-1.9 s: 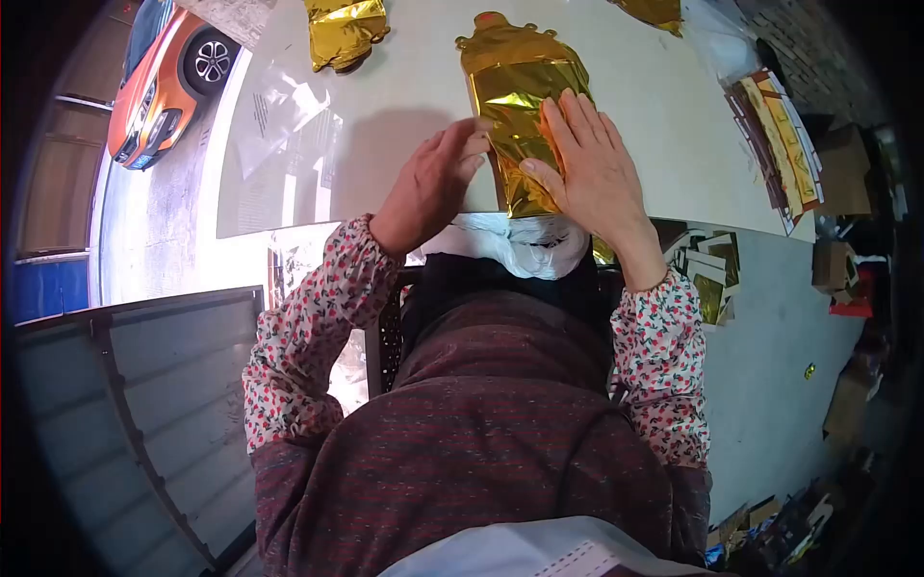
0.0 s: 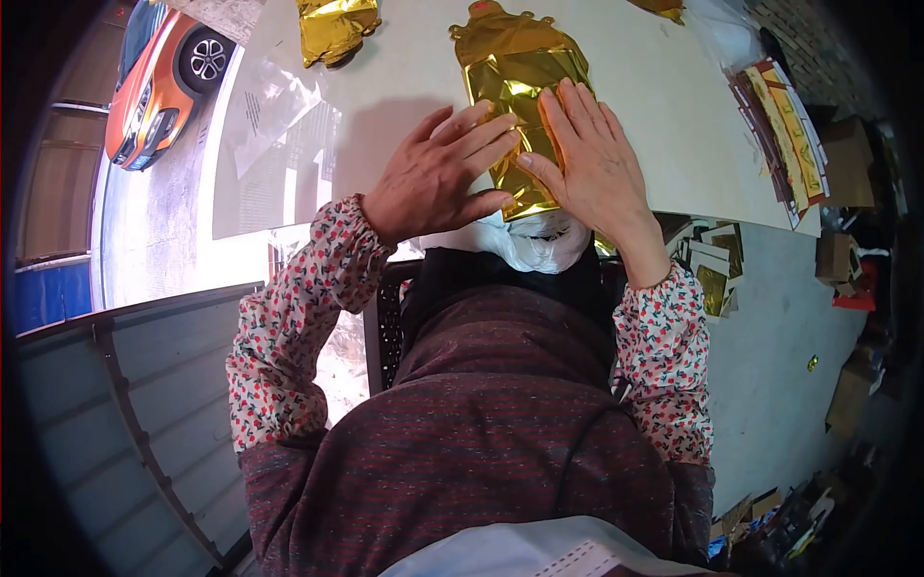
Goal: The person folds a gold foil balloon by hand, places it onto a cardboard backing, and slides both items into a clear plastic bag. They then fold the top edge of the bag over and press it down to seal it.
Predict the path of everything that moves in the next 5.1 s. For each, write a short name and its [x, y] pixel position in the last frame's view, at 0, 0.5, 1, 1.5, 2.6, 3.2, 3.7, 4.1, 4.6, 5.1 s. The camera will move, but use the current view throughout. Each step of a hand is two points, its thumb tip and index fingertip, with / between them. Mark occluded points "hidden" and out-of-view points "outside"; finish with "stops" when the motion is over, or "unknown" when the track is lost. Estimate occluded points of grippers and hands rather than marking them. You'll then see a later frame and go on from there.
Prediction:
gold foil balloon: [525, 113] [522, 109] [522, 118] [521, 113] [537, 135] [531, 125] [528, 121] stops
left hand: [508, 201]/[515, 136] [505, 196]/[487, 97] [484, 179]/[482, 110] [458, 146]/[497, 126] [474, 196]/[487, 177] [484, 249]/[499, 173] [492, 255]/[509, 175] [489, 261]/[504, 189] [485, 263]/[512, 192] [466, 196]/[496, 149]

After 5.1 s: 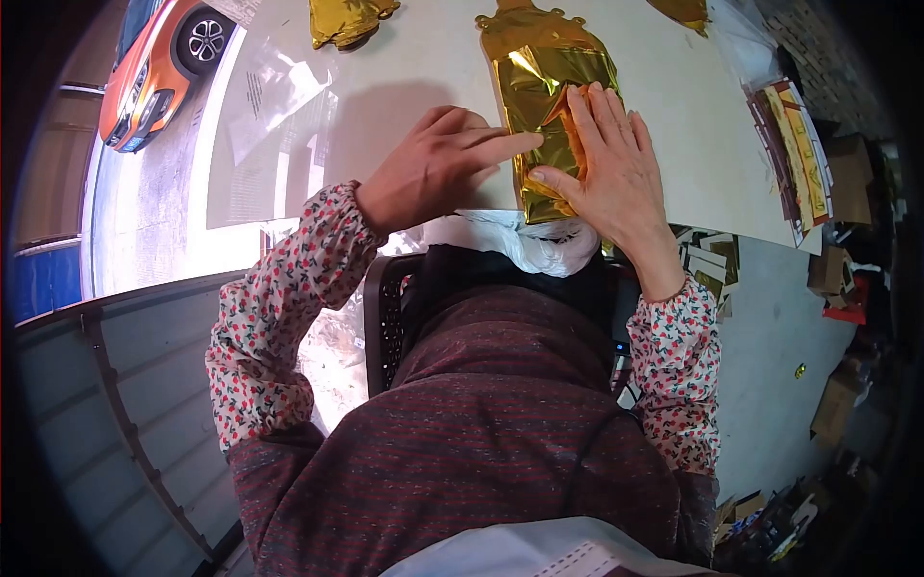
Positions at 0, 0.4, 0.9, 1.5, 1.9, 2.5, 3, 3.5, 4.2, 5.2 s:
gold foil balloon: [553, 107] [550, 105] [548, 102] [545, 98] [545, 94] [543, 90] [540, 90] stops
left hand: [484, 184]/[522, 138] [487, 168]/[508, 129] [507, 128]/[494, 107] [498, 110]/[477, 95] [491, 107]/[481, 83] [505, 112]/[480, 89] [502, 107]/[475, 86] [490, 104]/[467, 81] [494, 112]/[482, 55] [470, 173]/[487, 130]

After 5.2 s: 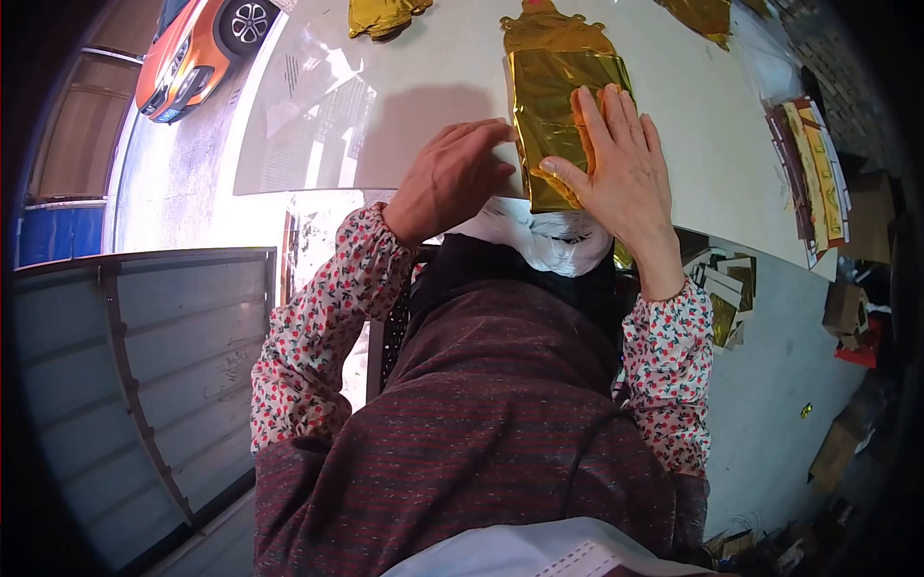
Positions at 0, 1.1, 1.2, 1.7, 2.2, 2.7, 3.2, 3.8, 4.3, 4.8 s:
left hand: [505, 177]/[522, 139] [525, 178]/[512, 91] [525, 179]/[514, 89] [524, 180]/[508, 74] [521, 176]/[511, 72] [519, 178]/[508, 71] [523, 180]/[510, 72] [512, 146]/[514, 72] [494, 104]/[496, 84] [495, 68]/[498, 59]

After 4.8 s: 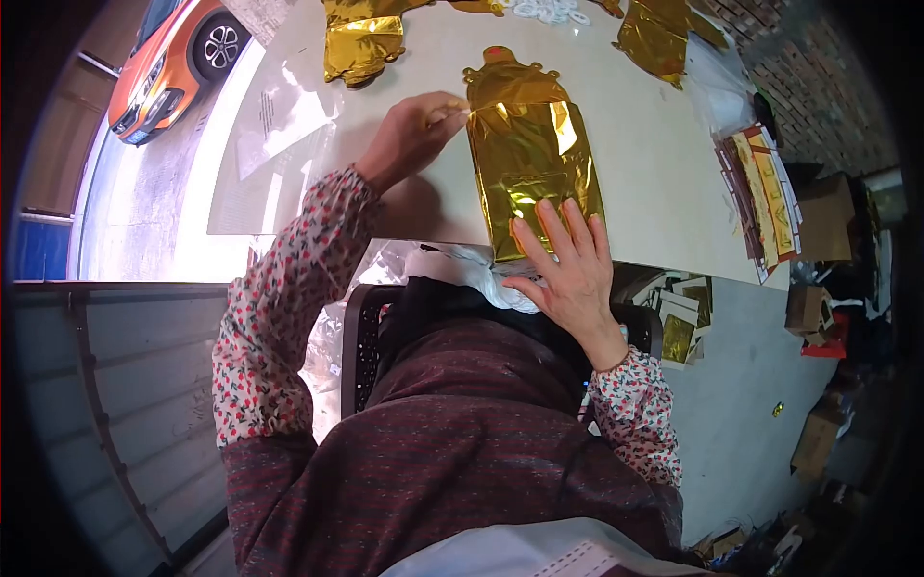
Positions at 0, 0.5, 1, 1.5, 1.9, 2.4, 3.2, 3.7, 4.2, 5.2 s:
gold foil balloon: [530, 151] [530, 150] [534, 155] [537, 158] [538, 162] [546, 166] stops
left hand: [460, 120]/[462, 111] [486, 110]/[478, 119] [485, 138]/[457, 138] [497, 126]/[474, 130] [486, 158]/[474, 177] [499, 160]/[484, 180] [497, 169]/[488, 181] [503, 197]/[489, 215] [503, 201]/[493, 216] [498, 264]/[513, 201]

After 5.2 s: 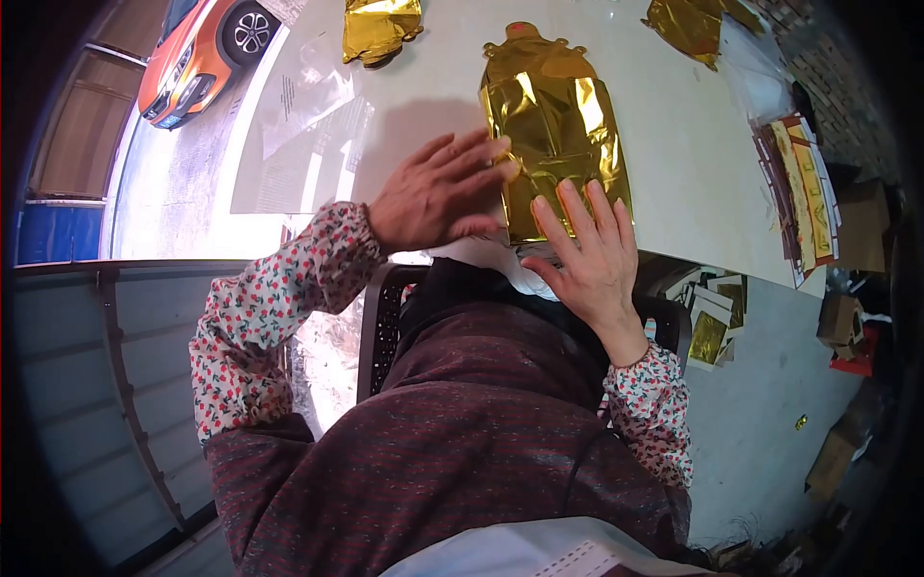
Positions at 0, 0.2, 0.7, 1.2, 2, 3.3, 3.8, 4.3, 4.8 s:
printed cardboard backing card: [804, 190] [804, 190] [804, 190] [804, 190] [804, 190] [804, 190] [814, 195] [864, 150] [720, 277]
left hand: [495, 231]/[514, 163] [491, 155]/[497, 109] [503, 185]/[520, 136] [504, 163]/[499, 98] [529, 100]/[555, 60] [519, 152]/[544, 115] [503, 139]/[525, 81] [662, 183]/[724, 106] [746, 191]/[744, 172]
right hand: [529, 262]/[540, 203] [528, 261]/[538, 202] [528, 264]/[539, 204] [528, 261]/[537, 201] [532, 264]/[541, 201] [708, 224]/[750, 192] [802, 239]/[807, 256] unknown

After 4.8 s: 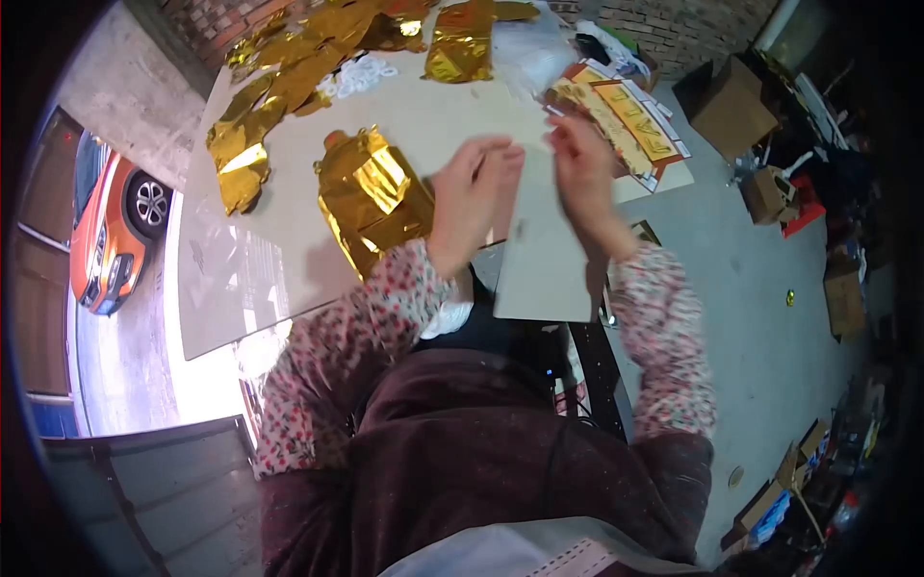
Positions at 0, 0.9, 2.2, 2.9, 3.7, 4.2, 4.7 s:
gold foil balloon: [375, 199] [375, 199] [375, 199] [370, 205] [369, 205] [381, 252] [408, 284]
printed cardboard backing card: [549, 231] [539, 167] [490, 167] stops
left hand: [501, 156]/[503, 143] [440, 312]/[458, 308] [392, 332]/[406, 318] [374, 312]/[398, 308] [366, 285]/[392, 300] [351, 297]/[372, 310] [364, 334]/[385, 336]
right hand: [559, 132]/[561, 114] [579, 166]/[590, 141] [503, 152]/[515, 159] [458, 257]/[444, 237] [408, 274]/[396, 254] [414, 332]/[397, 317] [443, 263]/[436, 284]

